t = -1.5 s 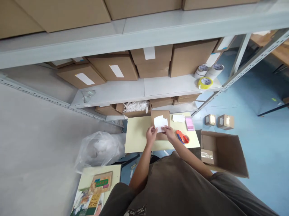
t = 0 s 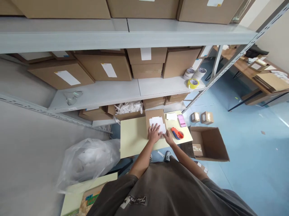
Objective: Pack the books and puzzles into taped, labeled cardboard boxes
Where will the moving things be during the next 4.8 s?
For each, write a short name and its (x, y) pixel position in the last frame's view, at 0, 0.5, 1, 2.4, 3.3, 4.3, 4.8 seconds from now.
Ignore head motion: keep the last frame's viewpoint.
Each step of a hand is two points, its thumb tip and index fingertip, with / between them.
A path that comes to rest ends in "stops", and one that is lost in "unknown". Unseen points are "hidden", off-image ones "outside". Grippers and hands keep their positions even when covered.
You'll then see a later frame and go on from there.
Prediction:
small cardboard box: (156, 122) (141, 127) (143, 128) (207, 131) (200, 138) stops
left hand: (161, 133)/(160, 126) (138, 136)/(133, 132) (138, 141)/(134, 135) (225, 124)/(221, 118) (192, 110)/(190, 105) (163, 127)/(162, 123) (166, 138)/(165, 135)
right hand: (163, 134)/(163, 129) (146, 137)/(148, 130) (149, 136)/(149, 132) (229, 138)/(228, 138) (206, 122)/(206, 118) (180, 130)/(180, 126) (176, 137)/(176, 135)

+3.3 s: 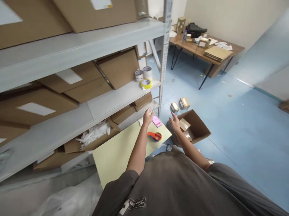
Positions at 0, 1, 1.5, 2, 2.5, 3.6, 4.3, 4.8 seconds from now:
orange and blue tape dispenser: (155, 136) (154, 136) (155, 135) (147, 131) (130, 140) (126, 95) (129, 95) (129, 95)
left hand: (154, 111)/(151, 106) (135, 140)/(133, 136) (144, 148)/(143, 145) (131, 137)/(132, 132) (109, 144)/(113, 144) (112, 133)/(104, 130) (117, 147)/(111, 144) (108, 190)/(98, 190)
right hand: (170, 117)/(171, 112) (153, 134)/(153, 129) (156, 140)/(156, 137) (145, 139)/(148, 132) (125, 151)/(128, 141) (129, 97)/(127, 93) (133, 130)/(130, 127) (113, 161)/(107, 158)

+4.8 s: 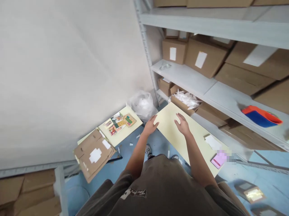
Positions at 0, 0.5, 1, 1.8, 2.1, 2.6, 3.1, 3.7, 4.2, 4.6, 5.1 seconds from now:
wooden block puzzle with green label: (129, 120) (129, 120) (129, 120) (131, 121) (129, 122) (123, 122) (120, 108) (175, 111) (196, 111) (197, 108) (202, 113)
left hand: (159, 122)/(158, 115) (118, 123)/(115, 118) (115, 127)/(113, 124) (129, 127)/(127, 126) (128, 127)/(127, 126) (119, 128)/(119, 127) (112, 118)/(114, 111) (164, 116)/(168, 108) (188, 115)/(192, 110) (186, 110)/(194, 104) (192, 112)/(196, 106)
right hand: (175, 120)/(175, 114) (132, 117)/(132, 111) (124, 117)/(123, 112) (134, 124)/(133, 120) (132, 126)/(131, 123) (127, 122)/(127, 120) (123, 113)/(124, 107) (178, 123)/(182, 114) (190, 120)/(199, 115) (189, 117)/(202, 112) (195, 120)/(202, 114)

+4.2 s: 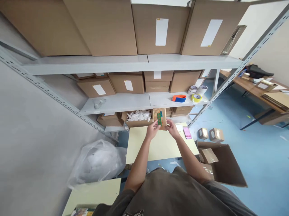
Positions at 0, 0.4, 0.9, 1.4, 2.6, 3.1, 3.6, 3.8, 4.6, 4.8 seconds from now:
wooden block puzzle with green label: (159, 118) (159, 116) (164, 117) (163, 115) (147, 136) (135, 134) stops
left hand: (160, 125)/(158, 120) (156, 123)/(155, 115) (160, 121)/(157, 116) (159, 122)/(157, 113) unknown
right hand: (164, 127)/(164, 119) (161, 125)/(164, 116) (167, 124)/(166, 116) (171, 121)/(172, 115) (153, 137)/(153, 138) (137, 135)/(137, 136) (154, 129)/(155, 127) (168, 124)/(169, 121) (182, 98)/(179, 95) (179, 101)/(178, 97)

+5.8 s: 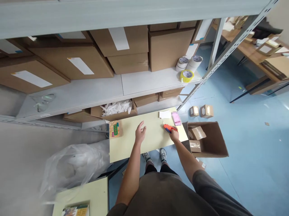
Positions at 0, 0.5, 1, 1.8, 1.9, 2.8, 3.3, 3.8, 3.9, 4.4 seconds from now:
white foam wrap sheet: hidden hidden hidden hidden (96, 168) (61, 193) (56, 182) (105, 143) (121, 133) (137, 135)
left hand: (146, 125)/(144, 121) (130, 136)/(127, 132) (73, 191)/(71, 187) (86, 171)/(85, 168) (89, 168)/(87, 166) unknown
right hand: (171, 133)/(170, 132) (153, 125)/(151, 120) (96, 158)/(93, 154) (94, 163)/(93, 160) (96, 161)/(95, 158) (62, 186)/(62, 181) (61, 175)/(72, 168) (112, 139)/(115, 133) (134, 128)/(134, 123) (166, 119)/(169, 119)

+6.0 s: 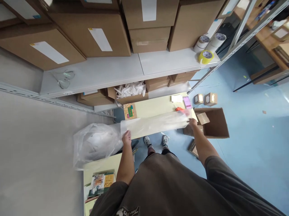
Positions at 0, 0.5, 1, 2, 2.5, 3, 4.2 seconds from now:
wooden block puzzle with green label: (130, 111) (130, 111) (130, 111) (131, 112) (126, 113) (141, 126) (140, 122)
white foam wrap sheet: (157, 124) (163, 122) (162, 121) (169, 122) (169, 122) (169, 122) (166, 123)
left hand: (129, 130)/(128, 132) (140, 131)/(139, 131) (140, 131)/(134, 128) (126, 117)/(124, 115) (124, 120)/(123, 117) (136, 134)/(136, 131) (143, 131)/(142, 128)
right hand: (188, 119)/(188, 119) (193, 113)/(194, 113) (188, 116)/(190, 112) unknown

